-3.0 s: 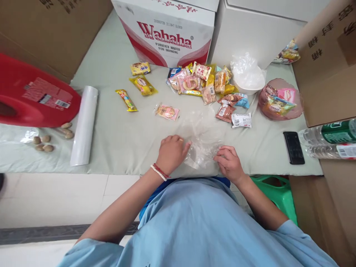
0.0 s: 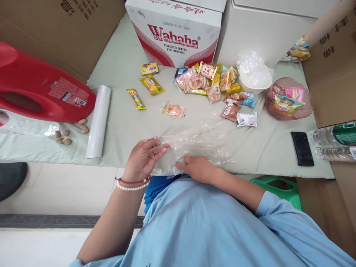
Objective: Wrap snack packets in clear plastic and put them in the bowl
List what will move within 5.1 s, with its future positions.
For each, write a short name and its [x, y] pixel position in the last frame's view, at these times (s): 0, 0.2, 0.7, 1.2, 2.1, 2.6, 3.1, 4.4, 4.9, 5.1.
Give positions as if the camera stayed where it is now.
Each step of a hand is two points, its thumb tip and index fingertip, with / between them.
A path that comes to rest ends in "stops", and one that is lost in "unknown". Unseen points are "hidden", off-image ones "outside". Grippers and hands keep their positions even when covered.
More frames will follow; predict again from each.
brown snack packet: [236, 97] [236, 97] [236, 97] [236, 97] [189, 146] [188, 144] stops
brown snack packet: [231, 111] [231, 111] [231, 111] [231, 111] [231, 111] [231, 111] [231, 111] [230, 111] [206, 128] [191, 146]
left hand: [160, 138]/[152, 143] [175, 156]/[175, 157] [185, 140]/[185, 135] [179, 141]/[175, 128] [178, 141]/[176, 128] [172, 144]/[174, 132] [172, 145]/[174, 132] stops
right hand: [188, 169]/[175, 165] [186, 168]/[176, 166] [183, 176]/[176, 171] [237, 122]/[230, 117] [191, 147]/[191, 134] [193, 144]/[191, 134] [186, 99]/[185, 84] [228, 118]/[231, 104] [212, 130]/[201, 123] [203, 150]/[189, 149]

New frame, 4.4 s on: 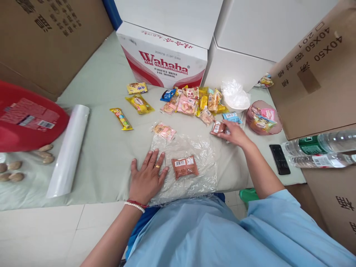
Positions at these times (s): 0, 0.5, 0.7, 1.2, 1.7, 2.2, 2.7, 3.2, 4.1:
clear plastic sheet: [185, 168] [185, 168] [185, 168] [185, 168] [185, 168] [185, 168] [185, 168] [182, 167] [180, 156]
brown snack packet: [219, 129] [200, 149] [185, 167] [183, 169] [183, 168] [183, 167] [185, 167] [186, 168] [188, 164]
left hand: [166, 168]/[165, 153] [167, 167]/[164, 153] [167, 168]/[165, 153] [167, 168]/[165, 154] [165, 169]/[164, 155] [165, 168]/[163, 155] [151, 188]/[153, 171] [153, 198]/[157, 196] [185, 180]/[194, 172]
right hand: [218, 135]/[219, 122] [206, 151]/[195, 145] [197, 171]/[183, 171] [185, 176]/[173, 167] [190, 172]/[177, 162] [181, 181]/[177, 155] [187, 183]/[182, 158] [208, 190]/[204, 192] [203, 159]/[205, 163]

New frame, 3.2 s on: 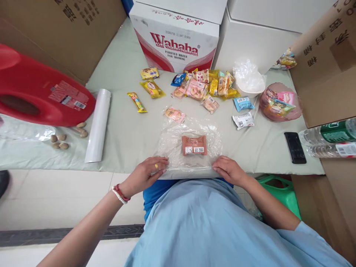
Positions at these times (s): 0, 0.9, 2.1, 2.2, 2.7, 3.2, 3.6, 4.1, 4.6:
clear plastic sheet: [191, 148] [189, 138] [192, 144] [193, 143] [192, 145] [201, 144] [199, 140] [199, 141] [188, 140]
brown snack packet: [194, 148] [196, 145] [190, 142] [190, 141] [192, 144] [191, 144] [197, 139] [193, 141] [188, 140]
left hand: [164, 170]/[168, 170] [192, 156]/[201, 149] [192, 151]/[194, 155] [192, 152]/[194, 156] [166, 136]/[159, 135] [191, 139]/[191, 139] [192, 145]/[196, 141] [196, 150]/[199, 139] [176, 140]/[177, 140]
right hand: [214, 169]/[211, 171] [211, 141]/[212, 145] [195, 149]/[186, 147] [195, 150]/[185, 147] [192, 152]/[182, 151] [193, 153]/[185, 154] [210, 144]/[201, 138] [210, 135]/[209, 137] [192, 133]/[191, 135]

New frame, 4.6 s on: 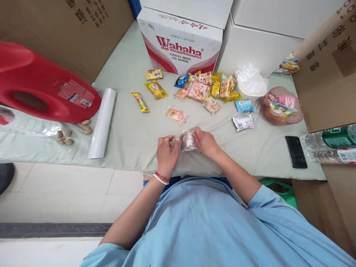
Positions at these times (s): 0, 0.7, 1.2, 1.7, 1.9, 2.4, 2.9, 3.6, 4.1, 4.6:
clear plastic sheet: [189, 141] [217, 144] [321, 103] [278, 91] [279, 92] hidden hidden [284, 87] stops
brown snack packet: [189, 141] [217, 144] [321, 103] [278, 91] [279, 92] hidden hidden [284, 87] stops
brown snack packet: [189, 141] [217, 144] [321, 103] [278, 91] [279, 92] hidden hidden [284, 87] stops
clear plastic sheet: hidden hidden [249, 74] [249, 74] [249, 74] [249, 72] [235, 97] [208, 143] [204, 146] [212, 147]
left hand: [178, 141]/[178, 140] [217, 164]/[228, 159] [170, 160]/[173, 154] [167, 160]/[174, 153] [168, 160]/[175, 154] [169, 160]/[175, 154] [174, 156]/[177, 154] [204, 143]/[203, 150] [191, 144]/[189, 147] [204, 147]/[200, 148]
right hand: [194, 134]/[193, 136] [217, 146]/[213, 140] [339, 95]/[329, 104] [291, 77]/[285, 87] [293, 82]/[289, 89] [261, 74]/[260, 72] unknown

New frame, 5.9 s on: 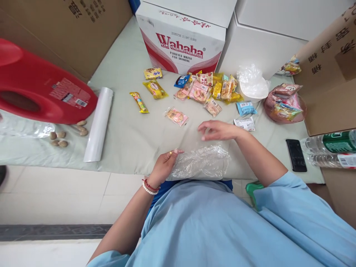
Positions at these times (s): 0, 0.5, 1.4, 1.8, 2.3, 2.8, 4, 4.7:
clear plastic sheet: [200, 159] [196, 152] [194, 155] [196, 151] [195, 154] [195, 151] [196, 152] [199, 151]
left hand: [180, 150]/[184, 155] [176, 153]/[177, 158] [176, 162]/[181, 154] [174, 153]/[174, 141] [171, 149]/[174, 140] [171, 150]/[174, 139] [171, 153]/[176, 137] [189, 146]/[190, 135]
right hand: [203, 143]/[200, 137] [194, 128]/[194, 128] [177, 126]/[173, 129] [212, 185]/[201, 184] [215, 168]/[213, 169] [203, 167]/[199, 168] [197, 173]/[192, 173] [192, 151]/[190, 139]

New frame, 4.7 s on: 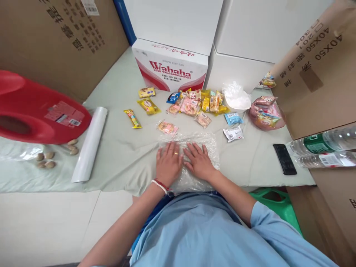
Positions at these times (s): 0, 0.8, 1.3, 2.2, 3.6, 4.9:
clear plastic sheet: [192, 162] [189, 164] [189, 164] [189, 164] [185, 163] [184, 162]
pale pink snack packet: [204, 120] [204, 121] [188, 163] stops
long yellow snack packet: hidden hidden hidden [203, 121] [188, 147] [186, 164]
left hand: [182, 158]/[182, 147] [172, 158]/[170, 144] [172, 158]/[170, 145] [172, 158]/[169, 145] [161, 190]/[169, 184] [156, 182]/[164, 187]
right hand: [186, 162]/[184, 150] [200, 125]/[204, 115] [186, 168]/[183, 155] [207, 126]/[205, 122] [208, 191]/[201, 181] [188, 170]/[186, 162]

